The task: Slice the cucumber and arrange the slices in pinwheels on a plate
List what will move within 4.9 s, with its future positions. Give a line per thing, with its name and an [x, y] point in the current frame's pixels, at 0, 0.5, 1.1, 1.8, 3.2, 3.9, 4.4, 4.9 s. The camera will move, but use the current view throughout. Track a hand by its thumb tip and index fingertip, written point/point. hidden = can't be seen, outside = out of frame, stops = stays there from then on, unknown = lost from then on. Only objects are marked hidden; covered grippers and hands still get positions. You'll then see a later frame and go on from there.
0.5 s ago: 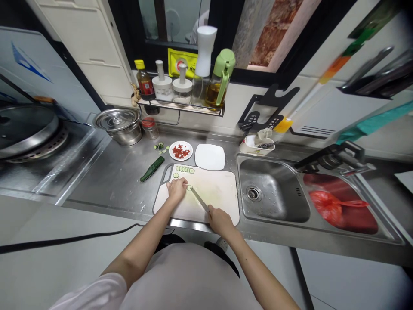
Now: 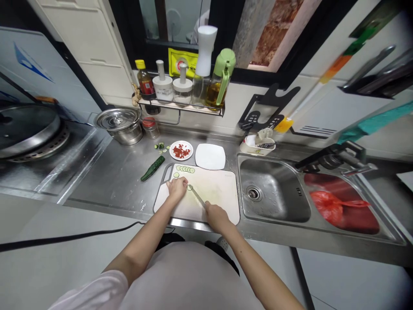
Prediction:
kitchen knife: [199, 198] [200, 198] [198, 197] [198, 197] [213, 198] stops
cucumber slice: [190, 188] [190, 187] [190, 188] [189, 187] [176, 177] stops
left hand: [185, 183]/[187, 183] [184, 184]/[187, 183] [185, 183]/[187, 183] [185, 183]/[187, 183] [173, 178]/[175, 176] [173, 176]/[174, 176] [190, 170]/[190, 167] [191, 171]/[193, 171]
right hand: [210, 210]/[206, 209] [210, 210]/[208, 209] [211, 210]/[207, 208] [211, 211]/[205, 207] [220, 209]/[220, 211] stops

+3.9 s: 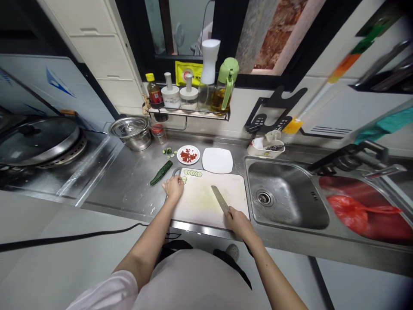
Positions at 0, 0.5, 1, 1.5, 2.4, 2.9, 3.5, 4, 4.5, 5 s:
kitchen knife: [221, 201] [221, 200] [221, 200] [220, 201] [217, 203] [209, 205] [208, 204] stops
cucumber slice: [200, 174] [200, 174] [200, 176] [198, 191] stops
left hand: [181, 180]/[182, 180] [198, 174]/[198, 171] [198, 175]/[201, 175] [197, 189]/[199, 189] [193, 190]/[195, 190] stops
right hand: [228, 212]/[228, 214] [228, 213]/[227, 214] [229, 214]/[227, 214] [228, 213]/[227, 214] [226, 217]/[226, 216] [219, 217]/[218, 217] [219, 216]/[216, 214] [219, 214]/[215, 211] [221, 216]/[218, 215] [220, 214]/[216, 212]

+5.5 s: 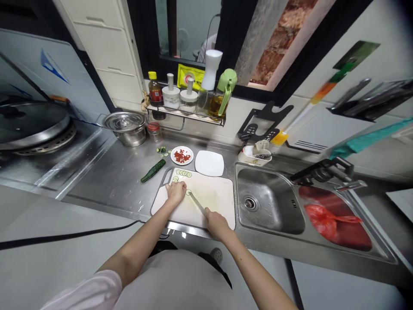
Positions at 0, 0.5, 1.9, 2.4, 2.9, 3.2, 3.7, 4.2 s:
kitchen knife: [198, 204] [206, 208] [208, 202] [209, 202] [207, 201] [202, 202] [199, 201] [198, 199]
cucumber slice: [190, 174] [190, 174] [190, 174] [190, 173] [191, 186] stops
left hand: [184, 187]/[186, 188] [188, 190]/[188, 190] [187, 176]/[188, 172] [188, 174]/[190, 173] [189, 186]/[190, 185] stops

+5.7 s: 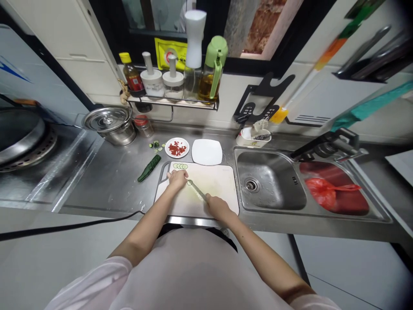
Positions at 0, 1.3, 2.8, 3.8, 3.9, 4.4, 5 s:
kitchen knife: [199, 191] [214, 193] [212, 190] [212, 190] [212, 191] [204, 194] [201, 194]
cucumber slice: [185, 166] [185, 166] [185, 166] [191, 181] stops
left hand: [186, 180]/[187, 177] [186, 184]/[187, 184] [184, 166]/[184, 164] unknown
right hand: [210, 202]/[207, 201] [222, 204]/[221, 205] [220, 202]/[218, 202] [220, 202]/[219, 202] [220, 203]/[219, 203] [214, 205]/[213, 205] [212, 206]/[210, 206]

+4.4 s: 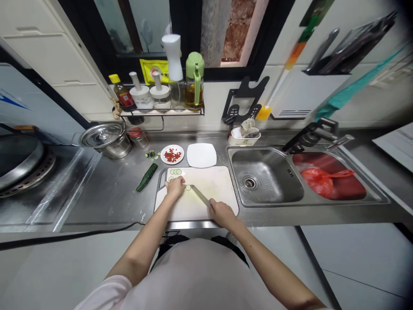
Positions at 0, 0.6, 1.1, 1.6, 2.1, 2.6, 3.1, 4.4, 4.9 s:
kitchen knife: [201, 195] [199, 196] [197, 195] [197, 195] [198, 195] [197, 195] [198, 195] [212, 190] [206, 190]
cucumber slice: [188, 188] [189, 188] [188, 187] [188, 187] [188, 187] [188, 188] [188, 187] [188, 188] [183, 196]
left hand: [183, 185]/[184, 183] [184, 185]/[184, 183] [184, 185]/[184, 183] [184, 185]/[184, 183] [184, 185]/[184, 183] [184, 185]/[184, 183] [184, 185]/[184, 183] [186, 189]/[189, 189] [183, 196]/[185, 196]
right hand: [212, 206]/[211, 206] [211, 207]/[209, 207] [211, 205]/[206, 203] [210, 204]/[206, 202] [213, 206]/[208, 205] [210, 204]/[207, 203] [211, 205]/[208, 204] [219, 199]/[218, 200] [213, 199]/[214, 198]

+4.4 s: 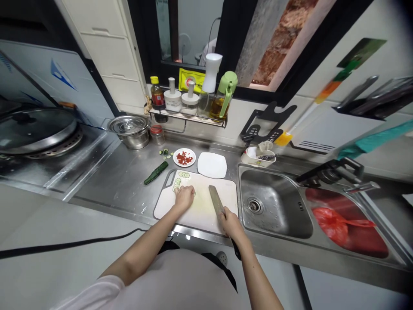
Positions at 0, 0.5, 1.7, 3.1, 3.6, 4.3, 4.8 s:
kitchen knife: [216, 201] [210, 200] [210, 200] [208, 199] [202, 203] stops
cucumber slice: [193, 193] [187, 200] [177, 187] hidden hidden hidden hidden
cucumber slice: [187, 176] [187, 176] [187, 176] [194, 192] stops
left hand: [190, 193]/[194, 195] [186, 200]/[188, 200] [177, 187]/[179, 185] [190, 189]/[193, 189] stops
right hand: [221, 212]/[220, 213] [216, 211]/[216, 211] [216, 212]/[215, 211] [217, 213]/[215, 213] [213, 216]/[210, 216] stops

